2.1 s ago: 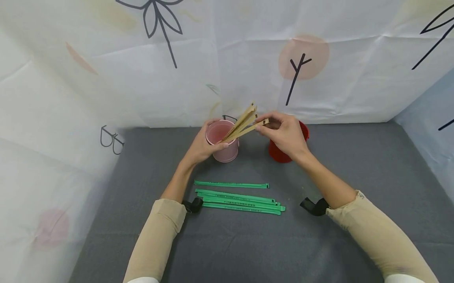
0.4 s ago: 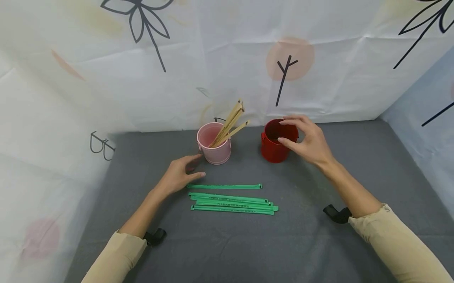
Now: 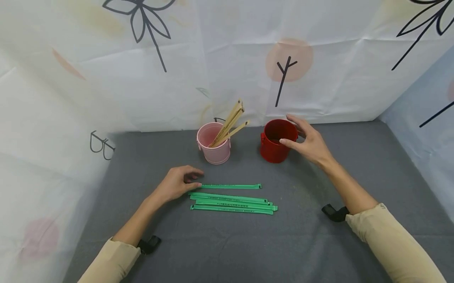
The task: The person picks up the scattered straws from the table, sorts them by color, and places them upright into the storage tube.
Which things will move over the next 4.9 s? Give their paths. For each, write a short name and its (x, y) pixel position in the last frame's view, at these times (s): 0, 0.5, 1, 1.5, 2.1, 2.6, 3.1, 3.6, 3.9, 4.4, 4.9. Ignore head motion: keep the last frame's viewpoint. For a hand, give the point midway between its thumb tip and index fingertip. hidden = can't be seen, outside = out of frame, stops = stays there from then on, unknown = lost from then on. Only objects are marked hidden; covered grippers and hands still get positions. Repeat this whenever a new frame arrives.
green paper-wrapped straw: (224, 186) (224, 187) (225, 188) (221, 187) (221, 171) (225, 148) (239, 140) (253, 140) (258, 137) (265, 135) (267, 137)
left hand: (201, 181) (202, 188) (201, 189) (200, 184) (194, 171) (196, 152) (214, 140) (229, 138) (237, 134) (249, 127) (245, 131)

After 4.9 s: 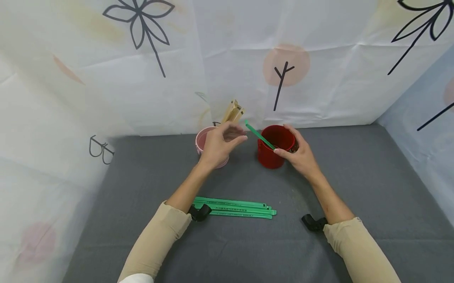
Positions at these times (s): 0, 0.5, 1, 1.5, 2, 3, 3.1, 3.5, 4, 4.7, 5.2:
green paper-wrapped straw: (227, 201) (227, 201) (227, 201) (227, 201) (227, 201) (226, 193) (226, 195) (223, 182) (225, 164) (234, 140) (247, 140)
left hand: (244, 135) (233, 155) (216, 179) (205, 191) (201, 199) (203, 195) (203, 192) (201, 181) (199, 165) (211, 142) (226, 137)

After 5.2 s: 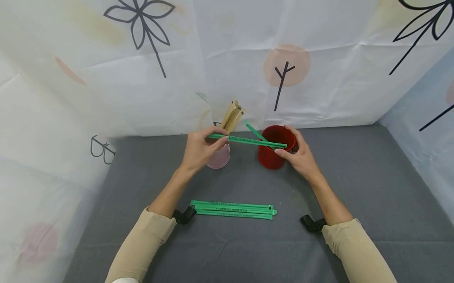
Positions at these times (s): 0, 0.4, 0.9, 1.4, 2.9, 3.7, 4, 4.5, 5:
green paper-wrapped straw: (248, 141) (255, 139) (261, 137) stops
left hand: (226, 138) (237, 135) (244, 129) (254, 127) (219, 181) (210, 199) (210, 202) (210, 202) (211, 196)

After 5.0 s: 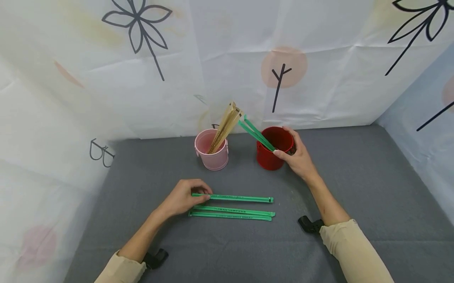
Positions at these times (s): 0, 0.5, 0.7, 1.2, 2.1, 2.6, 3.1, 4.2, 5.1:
green paper-wrapped straw: (233, 198) (230, 178) (229, 170) (234, 152) (248, 141) (258, 140) stops
left hand: (209, 197) (204, 177) (204, 172) (209, 153) (229, 135) (238, 132) (247, 130) (225, 165) (212, 205)

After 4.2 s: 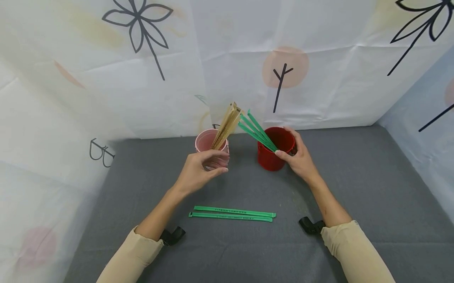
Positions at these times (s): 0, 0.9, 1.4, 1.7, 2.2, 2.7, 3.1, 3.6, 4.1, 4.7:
green paper-wrapped straw: (235, 211) (235, 211) (235, 211) (235, 210) (235, 206) (231, 193) (229, 178) (232, 158) (238, 145) (251, 143)
left hand: (226, 166) (212, 206) (214, 211) (214, 210) (213, 205) (209, 191) (205, 181) (206, 164) (219, 147) (230, 138)

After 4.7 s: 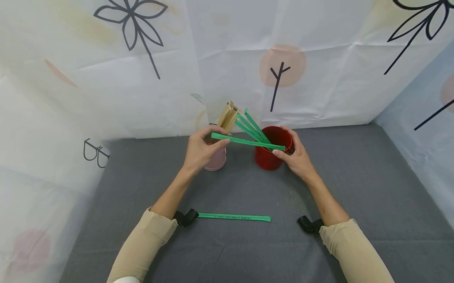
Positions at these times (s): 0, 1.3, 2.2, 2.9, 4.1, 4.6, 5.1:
green paper-wrapped straw: (248, 142) (259, 143) stops
green paper-wrapped straw: (228, 217) (228, 217) (228, 217) (228, 217) (229, 212) (225, 204) (225, 191)
left hand: (227, 138) (239, 137) (220, 177) (207, 211) (204, 215) (200, 202) (196, 189)

